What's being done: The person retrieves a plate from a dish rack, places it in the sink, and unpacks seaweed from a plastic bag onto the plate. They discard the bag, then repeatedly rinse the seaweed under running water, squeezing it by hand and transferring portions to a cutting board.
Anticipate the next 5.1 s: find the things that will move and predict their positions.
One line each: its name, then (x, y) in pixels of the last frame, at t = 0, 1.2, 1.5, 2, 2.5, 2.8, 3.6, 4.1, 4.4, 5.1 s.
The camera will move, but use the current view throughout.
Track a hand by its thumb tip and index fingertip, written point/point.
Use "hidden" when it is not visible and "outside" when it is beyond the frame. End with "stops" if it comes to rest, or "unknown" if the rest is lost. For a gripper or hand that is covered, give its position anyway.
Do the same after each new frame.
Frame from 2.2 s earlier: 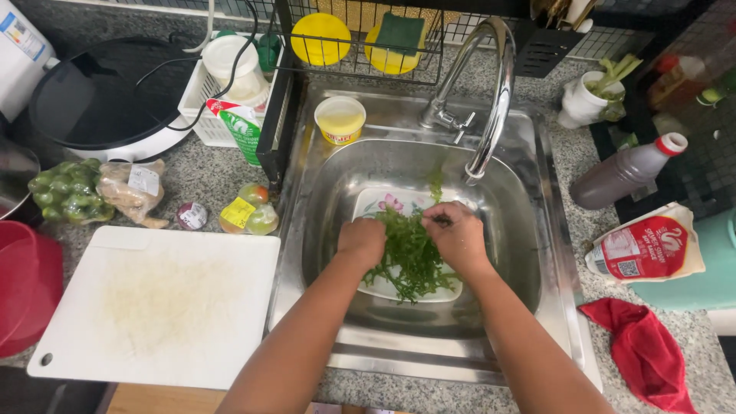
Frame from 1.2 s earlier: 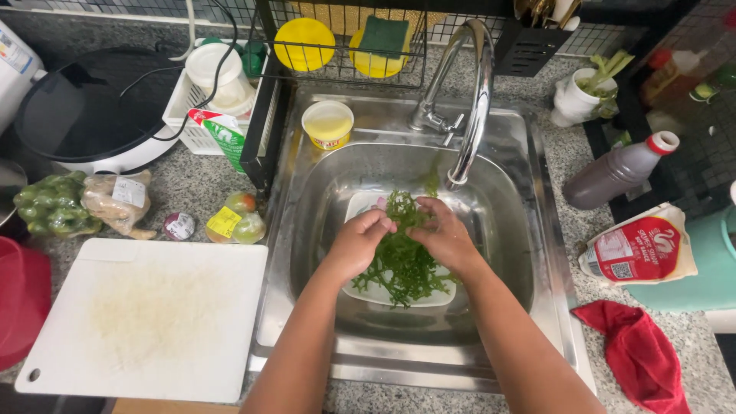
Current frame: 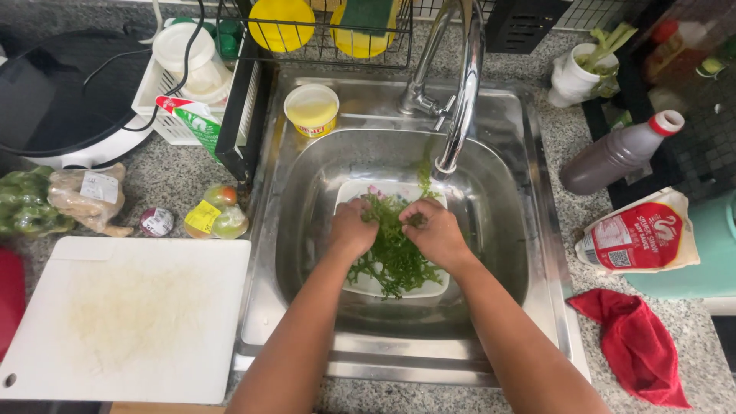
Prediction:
large pile of green seaweed: (393, 247) (409, 245) stops
small light green seaweed sprig: hidden (415, 225) (406, 235) (413, 229) (421, 223) (425, 219) (414, 197) (435, 190) (432, 188) (440, 194)
left hand: (373, 221)/(365, 214) (408, 230)/(419, 201) (417, 221)/(415, 208) (413, 189)/(420, 208) (416, 187)/(421, 198) (427, 192)/(433, 199) (414, 197)/(415, 193) (418, 203)/(420, 184) (403, 220)/(404, 186) (401, 232)/(400, 184)
right hand: (406, 229)/(405, 218) (437, 107)/(437, 111) (420, 123)/(436, 116) (415, 157)/(411, 159) (417, 164)/(415, 154) (436, 118)/(448, 109) (418, 170)/(416, 163) (425, 196)/(428, 182) (424, 196)/(430, 174) (428, 200)/(440, 181)

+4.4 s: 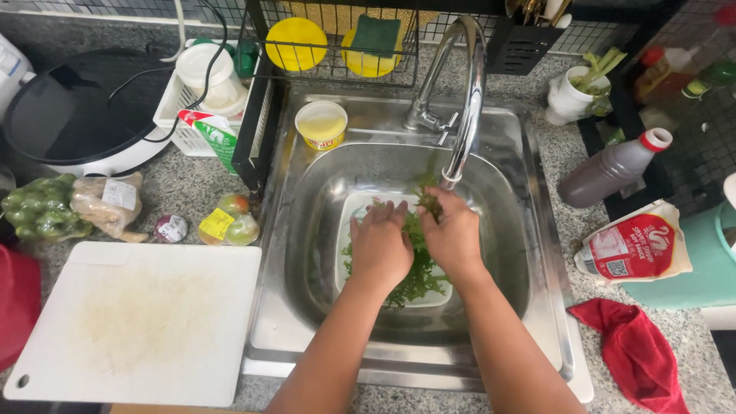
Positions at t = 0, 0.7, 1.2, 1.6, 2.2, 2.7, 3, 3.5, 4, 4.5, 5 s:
large pile of green seaweed: (412, 267) (412, 267) (412, 267) (412, 267) (412, 267) (412, 267) (412, 267) (412, 267) (412, 267) (399, 231) (408, 239)
small light green seaweed sprig: (429, 204) (438, 209) (445, 204) (358, 230) (146, 278) (126, 273) stops
left hand: (401, 235)/(401, 201) (399, 247)/(398, 199) (405, 251)/(398, 205) (321, 255)/(324, 216) (102, 293)/(106, 253) (98, 288)/(86, 256) (101, 290)/(83, 251) (198, 281)/(157, 219) (371, 261)/(357, 199) (417, 232)/(423, 221) (410, 196)/(410, 197)
right hand: (421, 211)/(427, 190) (425, 215)/(437, 197) (433, 205)/(442, 196) (362, 224)/(367, 223) (149, 276)/(160, 269) (133, 287)/(144, 268) (132, 297)/(140, 251) (231, 283)/(253, 231) (379, 265)/(409, 223) (437, 212)/(436, 205) (434, 201)/(426, 192)

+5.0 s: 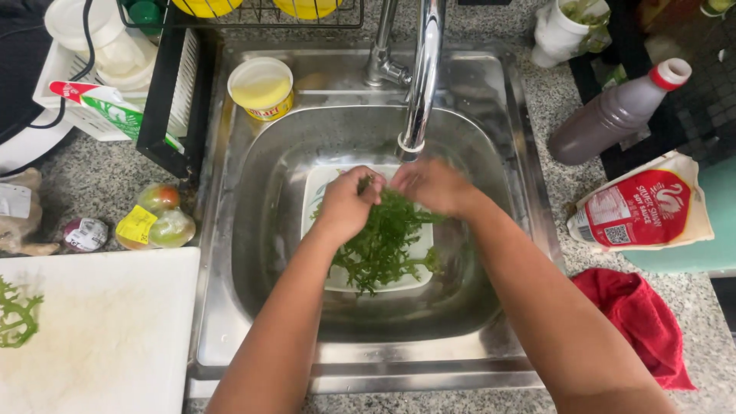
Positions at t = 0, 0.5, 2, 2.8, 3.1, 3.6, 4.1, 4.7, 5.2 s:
chrome faucet handle: (406, 77) (406, 77) (403, 93) (412, 88) (412, 88) (412, 88) (412, 88) (393, 94) (415, 104)
dark green seaweed clump: hidden hidden (381, 185) (385, 209) (385, 209) (394, 202) (376, 198) (376, 186) (367, 176)
left hand: (379, 185)/(380, 185) (326, 153)/(352, 146) (392, 194)/(388, 194) (383, 197)/(392, 207) (373, 190)/(378, 200) (394, 176)/(380, 172) (390, 188)/(388, 185) (405, 198)/(377, 183) (390, 185)/(367, 169)
right hand: (409, 187)/(400, 175) (402, 205)/(397, 182) (417, 91)/(411, 95) (375, 186)/(372, 184) (384, 209)/(383, 203) (384, 189)/(387, 173) (397, 182)/(396, 158) (405, 84)/(411, 86) (420, 127)/(417, 126)

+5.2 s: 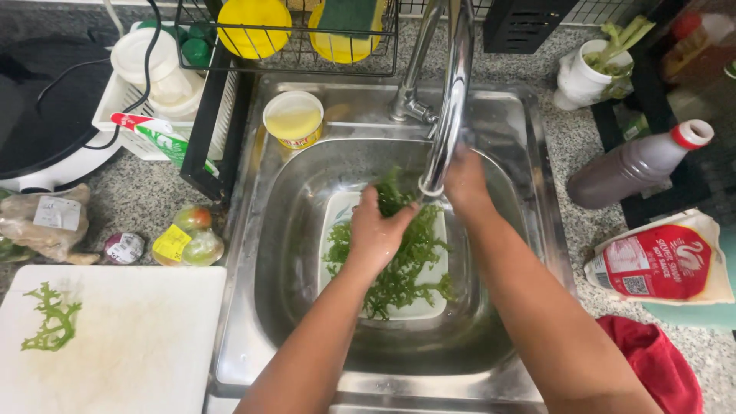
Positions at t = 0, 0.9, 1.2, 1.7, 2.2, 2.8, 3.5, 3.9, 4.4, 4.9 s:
large pile of green seaweed: (393, 265) (393, 265) (393, 265) (393, 265) (393, 265) (393, 265) (393, 265) (393, 265) (393, 265) (445, 261)
dark green seaweed clump: (392, 199) (401, 219) (369, 256) (209, 331) (139, 342) (129, 341) stops
left hand: (416, 210)/(392, 192) (416, 228)/(399, 202) (380, 249)/(379, 224) (209, 282)/(194, 270) (108, 324)/(85, 286) (90, 376)/(73, 320) (273, 366)/(257, 297) (431, 284)/(439, 219) (447, 241)/(453, 190) (428, 276)/(435, 212)
right hand: (447, 152)/(444, 150) (426, 223)/(424, 200) (388, 242)/(373, 224) (207, 323)/(208, 300) (143, 348)/(172, 309) outside/(69, 366) (302, 379)/(302, 314) (448, 320)/(455, 252) (466, 278)/(461, 224) (464, 256)/(452, 235)

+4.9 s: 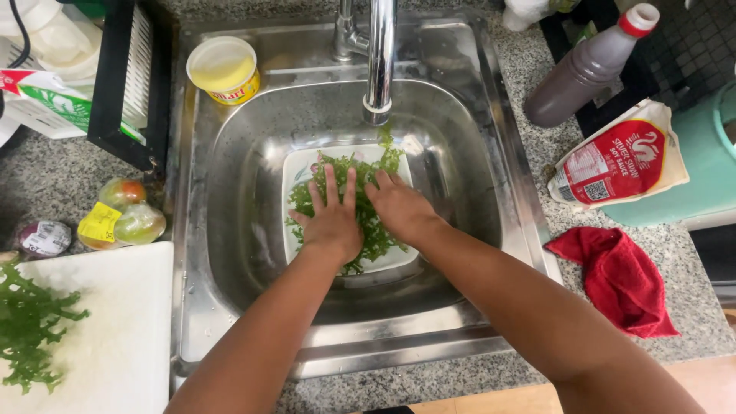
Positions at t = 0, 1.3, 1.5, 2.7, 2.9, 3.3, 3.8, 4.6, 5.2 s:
chrome faucet handle: (363, 45) (377, 63) (375, 63) (384, 64) (384, 64) (384, 64) (382, 70) (393, 55) (393, 55)
large pile of green seaweed: (359, 213) (355, 229) stops
long branching green seaweed clump: hidden (366, 169) (367, 190) (333, 174) (345, 183) (364, 196) (365, 203) (366, 193) (343, 165)
left hand: (351, 231)/(350, 168) (372, 182)/(366, 147) (369, 201)/(379, 163) (319, 159)/(311, 138) (347, 168)/(356, 155) (382, 195)/(389, 193) (380, 190)/(391, 198) (371, 187)/(381, 184) (348, 156)/(357, 145)
right hand: (387, 208)/(375, 189) (376, 49)/(382, 61) (371, 76)/(390, 64) (364, 158)/(357, 180) (364, 179)/(359, 188) (403, 139)/(401, 116) (385, 97)/(386, 59) (370, 86)/(391, 76) (369, 177)/(349, 174)

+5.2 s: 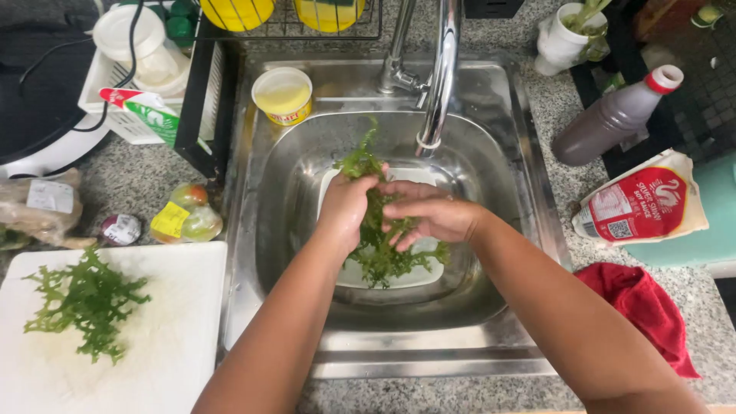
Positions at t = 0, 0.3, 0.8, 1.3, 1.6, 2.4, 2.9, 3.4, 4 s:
long branching green seaweed clump: (368, 184) (374, 182) (365, 188) (292, 226) (203, 276) (170, 291) (165, 297) (172, 280) (172, 274)
left hand: (374, 176)/(382, 166) (376, 182)/(376, 174) (362, 185)/(364, 181) (271, 204)/(280, 200) (148, 256)/(149, 243) (134, 287)/(131, 260) (151, 289)/(152, 261) (137, 289)/(138, 263) (138, 287)/(138, 269)
right hand: (393, 197)/(374, 192) (392, 213)/(387, 209) (383, 212)/(385, 196) (291, 241)/(296, 234) (200, 288)/(214, 277) (179, 296)/(199, 268) (183, 291)/(185, 264) (177, 302)/(177, 282) (205, 272)/(202, 249)

